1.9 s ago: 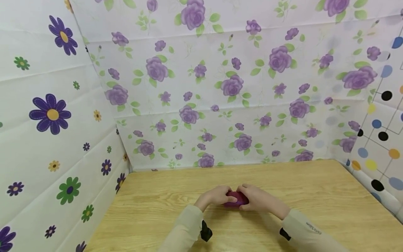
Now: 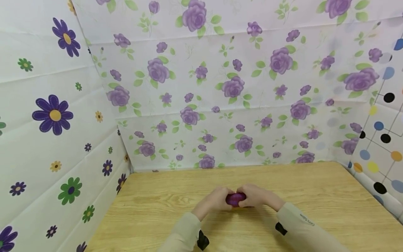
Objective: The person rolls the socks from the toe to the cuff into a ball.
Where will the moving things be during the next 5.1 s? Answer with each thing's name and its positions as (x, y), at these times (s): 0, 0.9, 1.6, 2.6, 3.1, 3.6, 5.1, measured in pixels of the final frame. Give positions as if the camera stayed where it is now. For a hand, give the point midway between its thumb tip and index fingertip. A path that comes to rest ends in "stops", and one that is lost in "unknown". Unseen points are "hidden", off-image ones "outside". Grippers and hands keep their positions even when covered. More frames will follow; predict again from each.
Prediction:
rolled purple and mustard socks: (236, 200) (236, 205) (234, 201) (235, 189) (231, 187) stops
left hand: (232, 199) (230, 209) (231, 202) (231, 182) (229, 180) stops
right hand: (235, 200) (233, 208) (233, 203) (230, 184) (231, 183) (232, 180) (239, 175)

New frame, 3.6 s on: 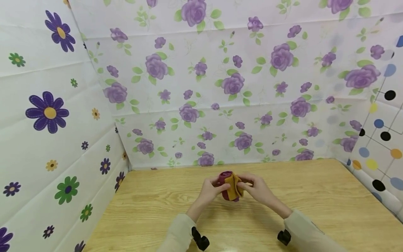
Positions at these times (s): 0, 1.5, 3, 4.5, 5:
rolled purple and mustard socks: (230, 186) (230, 186) (238, 199) (226, 169) (226, 174)
left hand: (227, 179) (227, 179) (234, 193) (219, 167) (219, 168)
right hand: (232, 179) (238, 173) (232, 183) (235, 169) (239, 174)

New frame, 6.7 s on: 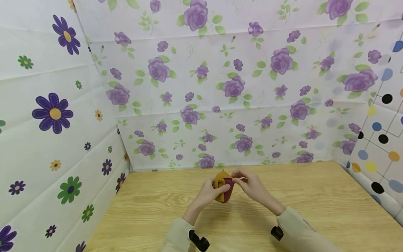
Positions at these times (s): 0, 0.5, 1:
left hand: (225, 183) (219, 178) (223, 174)
right hand: (228, 177) (227, 185) (228, 185)

